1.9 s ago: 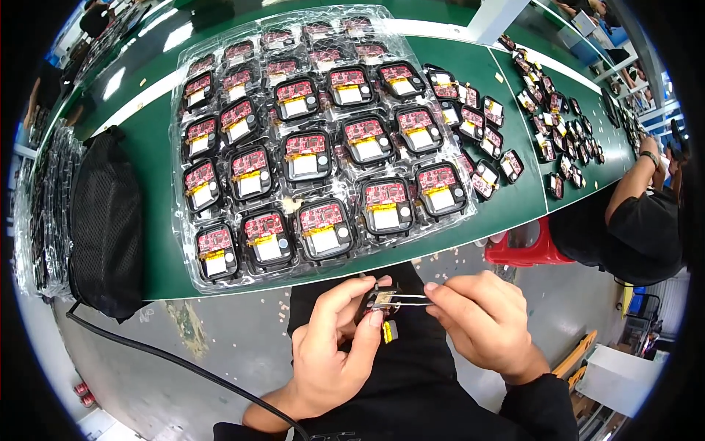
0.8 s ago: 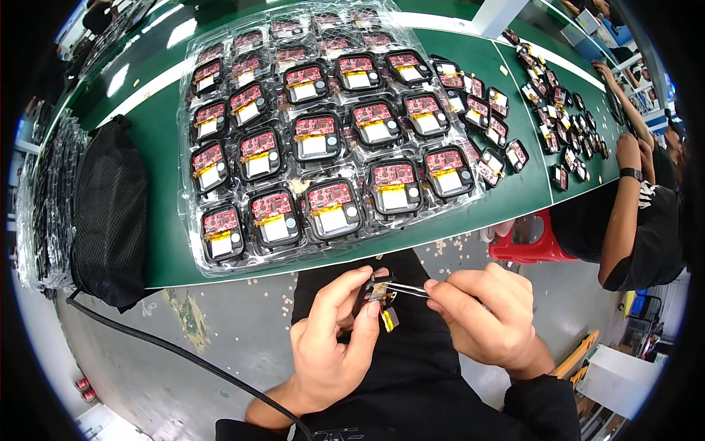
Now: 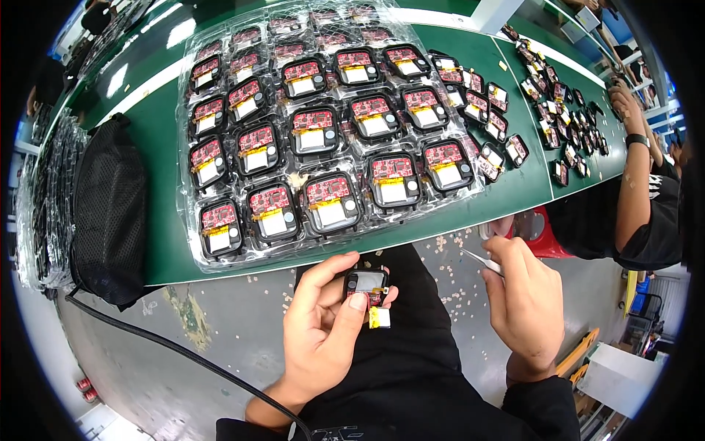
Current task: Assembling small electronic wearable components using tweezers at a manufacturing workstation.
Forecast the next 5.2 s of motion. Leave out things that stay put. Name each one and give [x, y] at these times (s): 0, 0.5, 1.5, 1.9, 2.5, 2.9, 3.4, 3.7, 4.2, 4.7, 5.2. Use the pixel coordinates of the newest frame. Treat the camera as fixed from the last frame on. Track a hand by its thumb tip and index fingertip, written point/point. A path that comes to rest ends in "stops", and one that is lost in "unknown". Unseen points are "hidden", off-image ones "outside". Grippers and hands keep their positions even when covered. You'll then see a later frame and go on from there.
metal tweezers: [483, 261] [443, 301] [408, 314] [410, 305] [410, 285] [390, 294] [456, 279] [525, 91] [509, 47] [562, 90] [422, 358]
black watch module with red circuit board: [368, 287] [378, 289] [377, 296] [378, 292] [381, 299] [372, 302] [427, 285] [499, 96] [473, 77] stops
black watch module with red circuit board: hidden hidden hidden hidden hidden hidden hidden hidden [513, 38] [558, 80] [399, 290]
left hand: [360, 296]/[349, 254] [376, 302]/[357, 265] [378, 307]/[376, 266] [378, 307]/[375, 265] [378, 309]/[381, 277] [374, 303]/[377, 273] [406, 333]/[369, 263] [402, 329]/[379, 275] [404, 334]/[394, 284] [406, 332]/[404, 284] [373, 292]/[402, 261]
right hand: [491, 271]/[491, 253] [400, 319]/[406, 293] [411, 300]/[394, 286] [407, 300]/[392, 286] [394, 300]/[396, 283] [394, 301]/[394, 287] [438, 279]/[444, 264] [509, 101]/[512, 97] [514, 56]/[522, 45] [530, 92]/[557, 59] [395, 324]/[409, 294]

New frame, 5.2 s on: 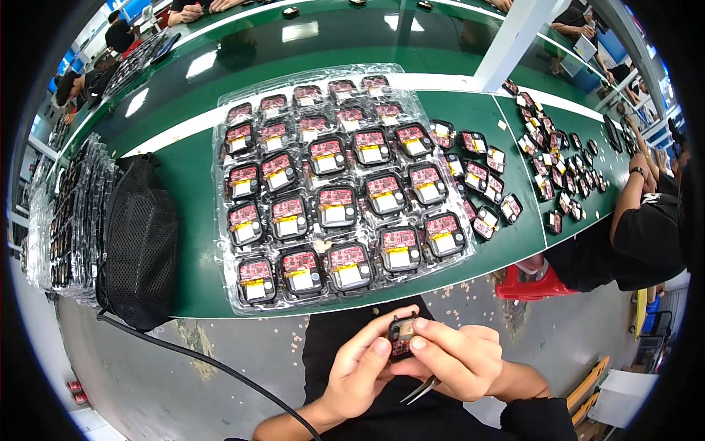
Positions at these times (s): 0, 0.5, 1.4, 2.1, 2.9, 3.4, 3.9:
metal tweezers: [421, 389] [401, 390] [419, 318] [400, 318] [408, 324] [397, 324] [443, 323]
black watch module with red circuit board: [403, 335] [400, 326] [384, 327] [369, 323] [374, 330] [370, 326] [361, 328]
left hand: [382, 336]/[407, 311] [385, 336]/[403, 303] [386, 341]/[378, 301] [371, 336]/[357, 295] [375, 343]/[362, 302] [369, 339]/[359, 297] [355, 337]/[347, 297]
right hand: [399, 363]/[411, 338] [414, 359]/[402, 352] [444, 328]/[445, 313] [429, 329]/[423, 314] [441, 329]/[429, 317] [437, 336]/[424, 324] [456, 330]/[463, 314]

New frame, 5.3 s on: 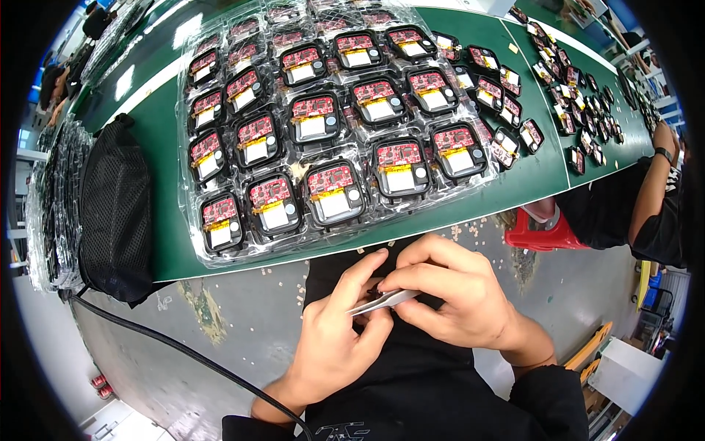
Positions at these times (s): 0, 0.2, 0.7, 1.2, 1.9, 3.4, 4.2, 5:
metal tweezers: [383, 301] [406, 294] [405, 298] [421, 309] [428, 270] [382, 333] [397, 325] [429, 299]
black watch module with red circuit board: [374, 291] [379, 288] [372, 287] [383, 281] [375, 283] [385, 302] [389, 289] [395, 285]
left hand: [383, 303]/[380, 249] [378, 298]/[379, 252] [377, 292]/[368, 267] [386, 294]/[381, 263] [375, 296]/[365, 264] [374, 298]/[385, 285] [384, 297]/[381, 269] [375, 297]/[376, 260]
right hand: [399, 301]/[388, 285] [412, 295]/[403, 273] [412, 306]/[404, 280] [414, 290]/[404, 274] [397, 283]/[401, 257] [413, 311]/[403, 293] [408, 292]/[404, 265] [391, 294]/[398, 273]

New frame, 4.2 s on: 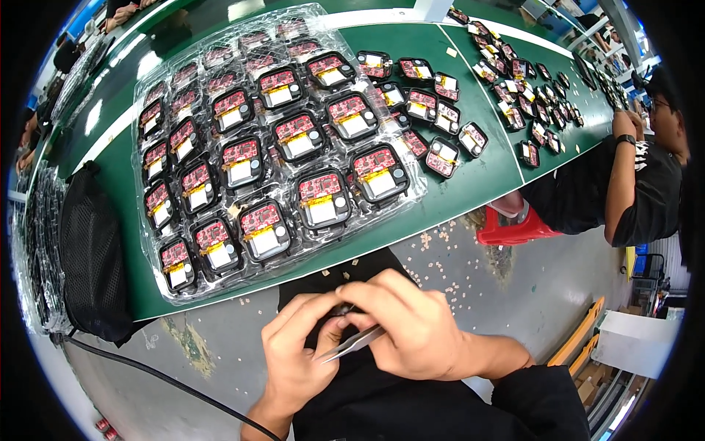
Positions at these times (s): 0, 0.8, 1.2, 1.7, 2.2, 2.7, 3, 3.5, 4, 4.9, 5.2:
metal tweezers: [352, 343] [385, 314] [384, 291] [382, 293] [378, 294] [393, 298] [389, 295] [381, 286] [498, 204] [470, 35] [435, 376]
black watch module with red circuit board: [343, 310] [349, 305] [342, 306] [352, 311] [351, 310] [347, 321] [345, 320] [346, 309] [450, 194] [428, 95] [428, 95]
black watch module with red circuit board: hidden hidden hidden hidden hidden hidden hidden hidden hidden [480, 32] [379, 318]
left hand: [342, 317]/[333, 291] [332, 317]/[328, 283] [338, 318]/[331, 293] [341, 324]/[340, 303] [340, 324]/[338, 305] [340, 325]/[337, 297] [339, 324]/[335, 297] [343, 319]/[336, 301] [361, 342]/[351, 312] [394, 342]/[398, 325] [357, 359]/[355, 291]
right hand: [361, 310]/[349, 286] [346, 314]/[352, 293] [349, 306]/[347, 296] [345, 307]/[347, 305] [345, 313]/[342, 306] [358, 316]/[348, 294] [354, 314]/[343, 296] [350, 304]/[345, 295] [448, 203]/[453, 181] [466, 47]/[471, 28] [411, 323]/[390, 305]

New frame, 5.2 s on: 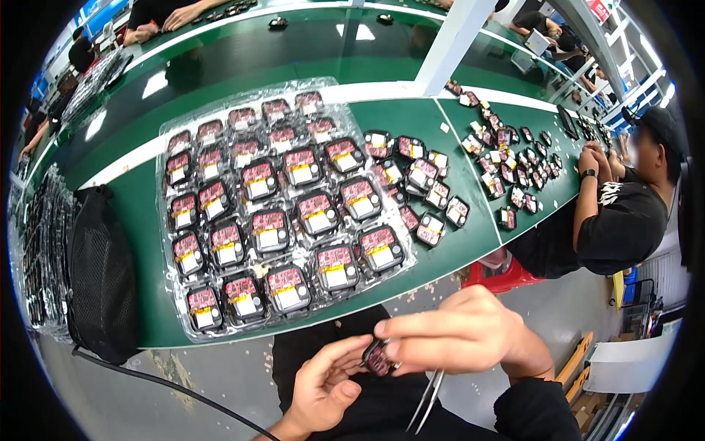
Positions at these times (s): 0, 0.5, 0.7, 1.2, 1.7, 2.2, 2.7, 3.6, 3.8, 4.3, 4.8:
metal tweezers: [426, 400] [391, 394] [383, 380] [380, 389] [366, 399] [365, 335] [359, 337] [358, 336] [358, 340] [356, 337] [360, 344]
black watch module with red circuit board: [379, 356] [352, 347] [350, 342] [343, 345] [341, 342] [331, 337] [334, 340] [332, 343] stops
left hand: [360, 389]/[357, 335] [337, 356]/[356, 316] [332, 347]/[348, 313] [319, 347]/[343, 312] [322, 349]/[340, 311] [337, 345]/[330, 305] [347, 351]/[340, 309] [343, 359]/[334, 308] [342, 360]/[335, 309] [340, 360]/[331, 309] [346, 363]/[338, 312]
right hand: [405, 360]/[391, 345] [378, 362]/[376, 343] [379, 352]/[370, 333] [368, 361]/[365, 342] [374, 364]/[357, 353] [388, 343]/[381, 320] [387, 341]/[384, 325] [383, 341]/[381, 326] [383, 345]/[381, 329] [382, 341]/[379, 328] [388, 342]/[385, 335]

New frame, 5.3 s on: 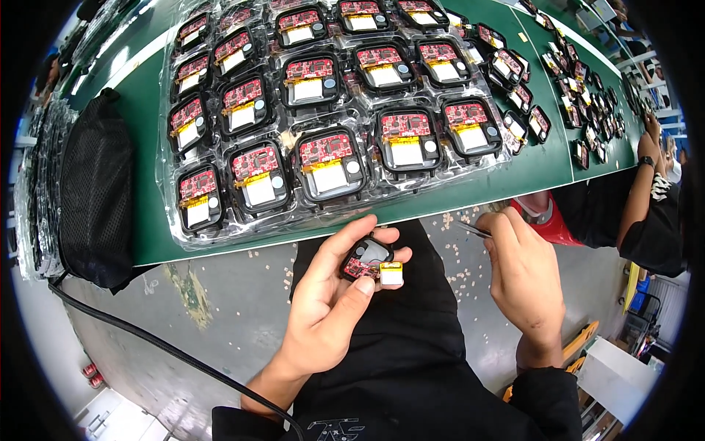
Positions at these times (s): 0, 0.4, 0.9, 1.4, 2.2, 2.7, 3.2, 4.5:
metal tweezers: [474, 229] [442, 287] [444, 297] [433, 293] [417, 299] [436, 280] [395, 309] [550, 68]
black watch module with red circuit board: [367, 259] [369, 268] [370, 274] [369, 270] [371, 266] [369, 268] [364, 267] [518, 74]
left hand: [375, 277]/[365, 214] [381, 275]/[372, 235] [374, 277]/[378, 247] [378, 273]/[382, 240] [377, 278]/[377, 229] [375, 282]/[374, 230] [373, 282]/[368, 227] [430, 316]/[433, 259]
right hand: [489, 239]/[490, 231] [396, 292]/[405, 270] [398, 293]/[399, 271] [409, 277]/[400, 255] [395, 270]/[394, 259] [390, 276]/[391, 263] [391, 276]/[381, 255] [532, 75]/[537, 66]

